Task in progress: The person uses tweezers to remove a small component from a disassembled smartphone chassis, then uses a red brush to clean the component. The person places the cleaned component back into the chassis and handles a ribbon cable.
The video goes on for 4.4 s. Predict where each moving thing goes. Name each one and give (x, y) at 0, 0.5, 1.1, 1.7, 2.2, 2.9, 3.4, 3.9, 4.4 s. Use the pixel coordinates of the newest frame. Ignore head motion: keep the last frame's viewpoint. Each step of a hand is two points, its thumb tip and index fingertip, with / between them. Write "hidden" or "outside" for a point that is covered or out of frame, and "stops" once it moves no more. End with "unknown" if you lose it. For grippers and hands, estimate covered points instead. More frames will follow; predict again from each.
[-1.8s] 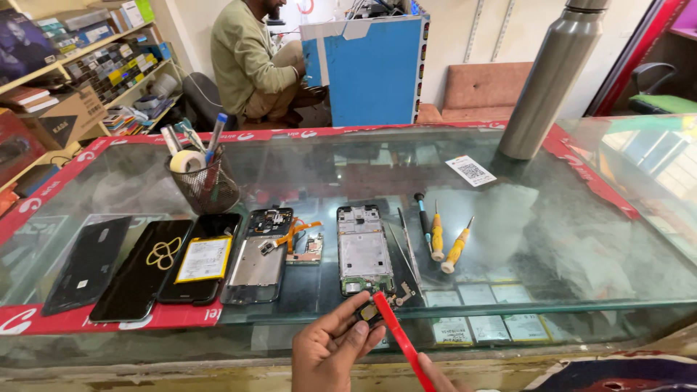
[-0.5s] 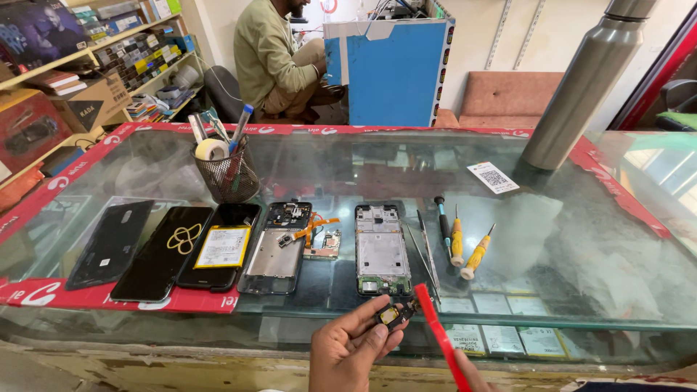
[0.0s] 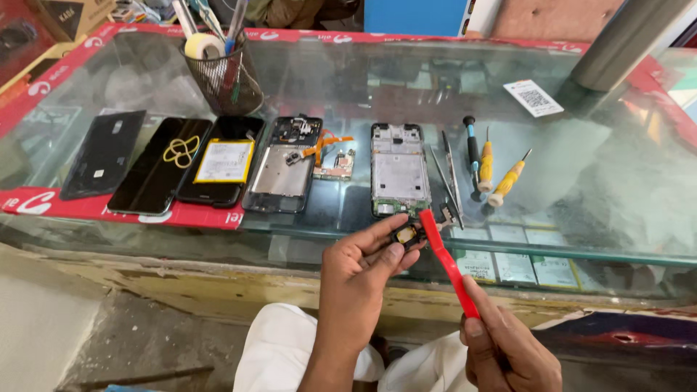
red cleaning brush: (452, 270) (435, 276) (466, 268) (489, 284) (449, 304) (446, 294) (503, 289) (521, 291) (515, 291)
small black phone speaker module: (420, 230) (417, 231) (418, 237) (423, 247) (419, 243) (421, 241) (423, 238) (432, 243) (435, 243)
left hand: (399, 245)/(404, 218) (393, 243)/(401, 217) (397, 249)/(404, 223) (402, 259)/(409, 230) (399, 258)/(405, 227) (398, 261)/(403, 229) (396, 256)/(399, 225) (400, 264)/(402, 228) (402, 264)/(404, 230)
right hand: (475, 325)/(476, 288) (461, 326)/(465, 285) (470, 321)/(475, 285) (498, 352)/(499, 311) (477, 350)/(479, 316) (469, 351)/(472, 319) (514, 360)/(524, 328) (529, 378)/(532, 330) (524, 373)/(529, 326)

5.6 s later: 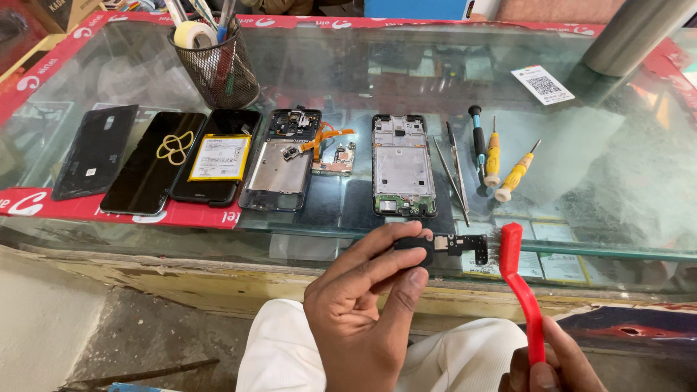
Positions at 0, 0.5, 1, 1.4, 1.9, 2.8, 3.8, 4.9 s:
red cleaning brush: (525, 294) (472, 301) (463, 310) (507, 296) (487, 300) (478, 304) (469, 303) (510, 288)
small black phone speaker module: (441, 246) (442, 248) (434, 244) (428, 278) (418, 272) (416, 269) (407, 265) (407, 259)
left hand: (423, 272)/(420, 249) (432, 275)/(398, 224) (419, 271)/(389, 229) (420, 283)/(394, 240) (426, 263)/(403, 230) (431, 269)/(416, 240) (418, 268)/(381, 243) (411, 262)/(379, 239)
right hand: (536, 377)/(542, 326) (506, 363)/(512, 328) (508, 365)/(510, 336) (521, 371)/(526, 328) (506, 368)/(510, 325) (501, 360)/(505, 320) (497, 348)/(509, 314) (525, 346)/(534, 316)

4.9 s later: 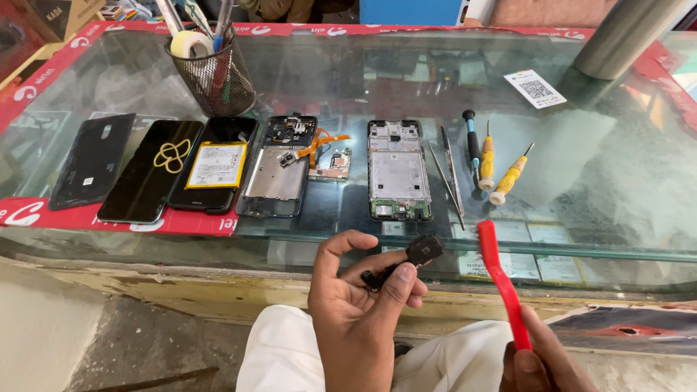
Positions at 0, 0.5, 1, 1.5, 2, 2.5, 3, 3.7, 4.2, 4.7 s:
red cleaning brush: (506, 290) (583, 241) (586, 198) stops
small black phone speaker module: (404, 262) (323, 265) (356, 268) (406, 264) (403, 193) (405, 203) (401, 208) stops
left hand: (408, 266)/(375, 243) (328, 275)/(322, 267) (364, 283)/(336, 265) (385, 273)/(374, 247) (380, 207)/(380, 185) (378, 214)/(383, 192) (380, 213)/(383, 197) (384, 219)/(383, 208) stops
right hand: (524, 348)/(532, 317) (590, 272)/(602, 255) (561, 231)/(571, 213) (443, 279)/(449, 254) (443, 219)/(445, 191) (438, 217)/(438, 187) (440, 221)/(433, 200) (438, 221)/(435, 201) (442, 226)/(434, 210) (438, 228)/(428, 208)

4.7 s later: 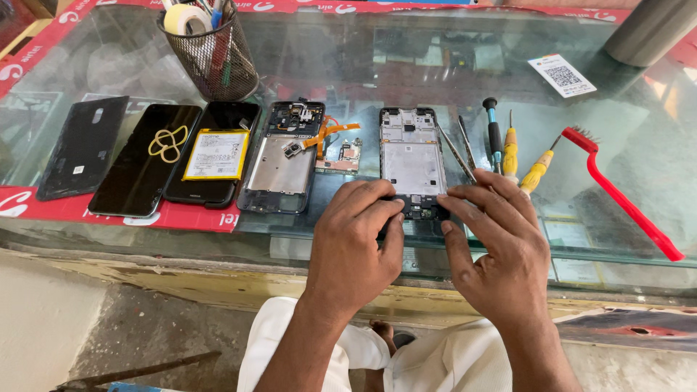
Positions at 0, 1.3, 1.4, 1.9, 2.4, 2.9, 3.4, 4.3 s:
left hand: (398, 217)/(399, 205) (388, 219)/(396, 200) (394, 224)/(398, 201) (389, 230)/(389, 201) (405, 249)/(393, 215) (418, 254)/(405, 217) stops
right hand: (452, 224)/(443, 203) (437, 225)/(430, 207) (437, 225)/(430, 207) (434, 221)/(431, 208) (439, 221)/(432, 208) (441, 225)/(434, 211) (471, 232)/(462, 221) (441, 220)/(445, 213)

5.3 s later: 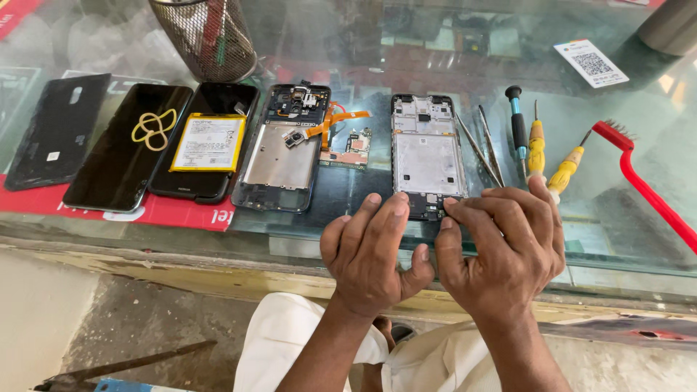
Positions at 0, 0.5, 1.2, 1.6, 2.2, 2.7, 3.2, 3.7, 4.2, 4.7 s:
left hand: (421, 239)/(398, 205) (420, 245)/(414, 202) (421, 242)/(389, 219) (422, 245)/(389, 225) (421, 249)/(397, 212) (419, 249)/(413, 210) (419, 249)/(412, 206) (417, 247)/(413, 208) stops
right hand: (454, 219)/(450, 205) (456, 220)/(453, 209) (456, 216)/(451, 209) (458, 219)/(452, 212) (456, 219)/(451, 212) (458, 221)/(452, 211) (464, 224)/(466, 217) (476, 234)/(473, 222) (466, 234)/(457, 217) (466, 228)/(456, 223)

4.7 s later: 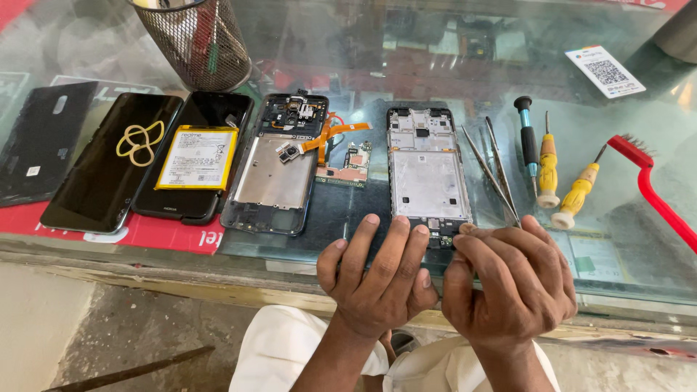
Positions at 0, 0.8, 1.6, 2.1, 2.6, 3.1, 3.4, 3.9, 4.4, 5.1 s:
small black phone speaker module: (436, 232) (433, 228) (433, 230) (432, 233) (432, 231) (431, 231) (431, 231) (428, 223) (427, 221) (431, 217)
left hand: (420, 270)/(420, 225) (421, 266)/(415, 232) (420, 269)/(414, 231) (411, 253)/(399, 210) (411, 238)/(408, 214) (406, 242)/(407, 213) (404, 243)/(406, 217) (402, 232)/(404, 206) (409, 247)/(387, 196) (406, 256)/(386, 228)
right hand: (472, 246)/(461, 241) (472, 242)/(465, 238) (472, 249)/(459, 248) (472, 254)/(460, 250) (470, 255)/(456, 252) (470, 255)/(457, 251) (471, 254)/(457, 250) (470, 252)/(455, 247) (464, 236)/(469, 195) (458, 227)/(462, 189)

